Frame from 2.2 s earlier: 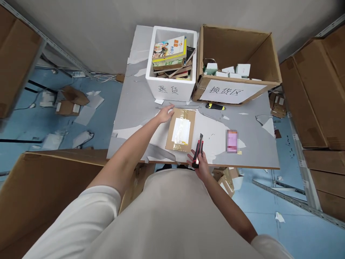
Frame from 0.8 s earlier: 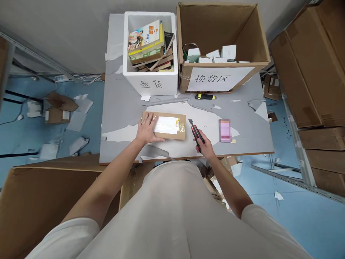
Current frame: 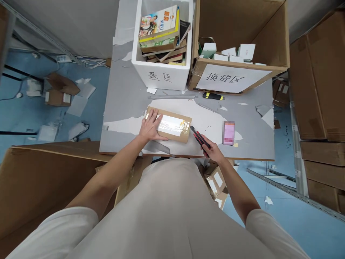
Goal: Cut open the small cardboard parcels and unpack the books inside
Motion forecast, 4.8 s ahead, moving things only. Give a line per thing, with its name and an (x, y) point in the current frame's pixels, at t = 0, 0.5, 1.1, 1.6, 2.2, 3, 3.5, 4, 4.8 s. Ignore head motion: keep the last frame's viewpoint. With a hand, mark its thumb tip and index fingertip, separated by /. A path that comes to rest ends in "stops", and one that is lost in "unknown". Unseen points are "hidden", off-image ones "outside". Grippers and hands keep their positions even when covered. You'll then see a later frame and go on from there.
red and black utility knife: (200, 139) (198, 150) (200, 139) (194, 133) (196, 138) (197, 127) (162, 122) (161, 119) (177, 119)
left hand: (167, 139)/(162, 115) (167, 140)/(163, 116) (152, 135)/(145, 116) (148, 131)/(150, 125) (151, 144)/(150, 130) (153, 133)/(149, 123) (154, 132)/(160, 129) stops
right hand: (202, 146)/(202, 135) (199, 158)/(199, 145) (200, 142)/(201, 139) (195, 134)/(197, 133) (195, 140)/(197, 138) (196, 131)/(197, 126) (168, 128)/(163, 118) (168, 124)/(156, 117) (187, 120)/(175, 118)

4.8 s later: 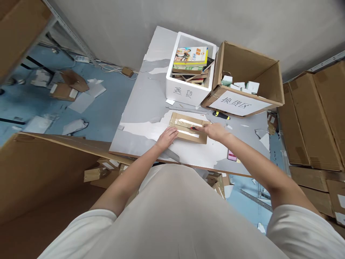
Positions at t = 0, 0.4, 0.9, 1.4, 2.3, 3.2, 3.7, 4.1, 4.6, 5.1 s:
red and black utility knife: (198, 128) (223, 137) (218, 139) (216, 144) (212, 144) (211, 143) (211, 143) (212, 141) (215, 137) (213, 142)
left hand: (177, 136)/(180, 134) (179, 136)/(180, 133) (189, 144)/(188, 122) (188, 142)/(188, 119) (177, 114)/(176, 114) (180, 143)/(176, 144) (184, 120)/(180, 110) (178, 116)/(175, 114) (178, 135)/(177, 118) (183, 142)/(181, 120)
right hand: (207, 130)/(196, 127) (235, 143)/(222, 136) (222, 145)/(220, 137) (218, 148)/(215, 140) (214, 146)/(211, 145) unknown

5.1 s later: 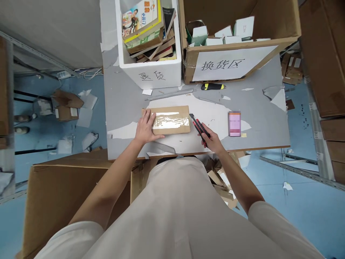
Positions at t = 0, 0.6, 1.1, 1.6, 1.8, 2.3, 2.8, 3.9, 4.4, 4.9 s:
red and black utility knife: (200, 128) (202, 134) (200, 142) (207, 136) (210, 133) (193, 122) (192, 130) (206, 130) (196, 142) (196, 142)
left hand: (165, 138)/(156, 113) (165, 140)/(157, 116) (166, 139)/(157, 116) (167, 136)/(156, 114) (163, 135)/(151, 115) (155, 135)/(145, 123) (149, 131)/(146, 124) (151, 133)/(146, 124) (159, 139)/(162, 133) (156, 139)/(161, 132)
right hand: (202, 133)/(202, 123) (206, 140)/(202, 129) (203, 148)/(202, 136) unknown

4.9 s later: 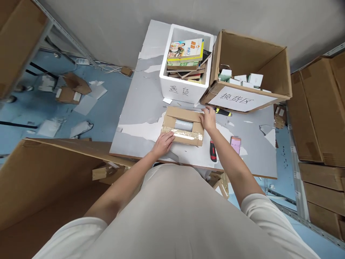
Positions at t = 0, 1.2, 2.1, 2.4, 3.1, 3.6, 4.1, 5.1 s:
small taped cardboard parcel: (183, 127) (184, 127) (184, 129) (183, 128) (186, 124) (169, 123) stops
blue illustrated children's book: hidden hidden hidden hidden (183, 124) (200, 121) (176, 124) (191, 132)
white foam wrapping: (184, 125) (184, 125) (179, 128) (177, 128) (182, 123) (197, 120) (179, 115) (130, 133)
left hand: (171, 142)/(176, 137) (179, 136)/(178, 136) (173, 142)/(162, 120) (173, 141)/(162, 121) (179, 136)/(163, 117) (191, 127)/(187, 115) (164, 137)/(167, 125) (138, 138)/(126, 129)
right hand: (200, 115)/(200, 111) (188, 138)/(187, 137) (196, 131)/(194, 122) (191, 125)/(189, 120) (202, 129)/(199, 125) (232, 116)/(221, 106) (208, 140)/(207, 128) (199, 144)/(203, 129)

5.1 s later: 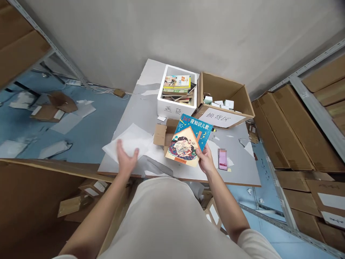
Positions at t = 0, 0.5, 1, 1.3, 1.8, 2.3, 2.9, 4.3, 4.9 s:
small taped cardboard parcel: (168, 134) (168, 134) (168, 134) (168, 134) (168, 134) (168, 134) (168, 134) (168, 134) (189, 137)
blue illustrated children's book: (189, 140) (185, 150) (186, 156) (188, 145) (188, 148) (178, 144) (187, 144) (178, 79) (178, 79)
left hand: (140, 149)/(128, 142) (166, 160)/(169, 154) (174, 160)/(179, 163) (166, 157)/(170, 150) (172, 160)/(171, 152) (182, 163)/(185, 159) (171, 154)/(173, 151) (156, 158)/(149, 152) (158, 158)/(153, 145)
right hand: (197, 149)/(197, 139) (208, 135)/(204, 129) (203, 139)/(198, 133) (205, 129)/(202, 131) (209, 128)/(201, 128) (201, 132)/(194, 132) (205, 126)/(199, 126) unknown

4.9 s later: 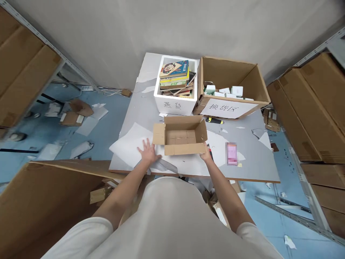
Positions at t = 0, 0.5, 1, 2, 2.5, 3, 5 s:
small taped cardboard parcel: (183, 135) (179, 134) (193, 141) outside hidden hidden hidden
white foam wrapping: (135, 146) (140, 138) (162, 136) (251, 217) (231, 227) hidden hidden
left hand: (160, 155)/(154, 143) (148, 146)/(149, 144) (170, 150)/(167, 142) (250, 224)/(251, 204) (188, 162)/(185, 154) (122, 182)/(120, 176) (124, 196)/(125, 196)
right hand: (197, 150)/(197, 143) (198, 150)/(198, 144) (200, 161)/(204, 152) outside (231, 188)/(232, 182) (153, 148)/(151, 145) (115, 181)/(113, 176)

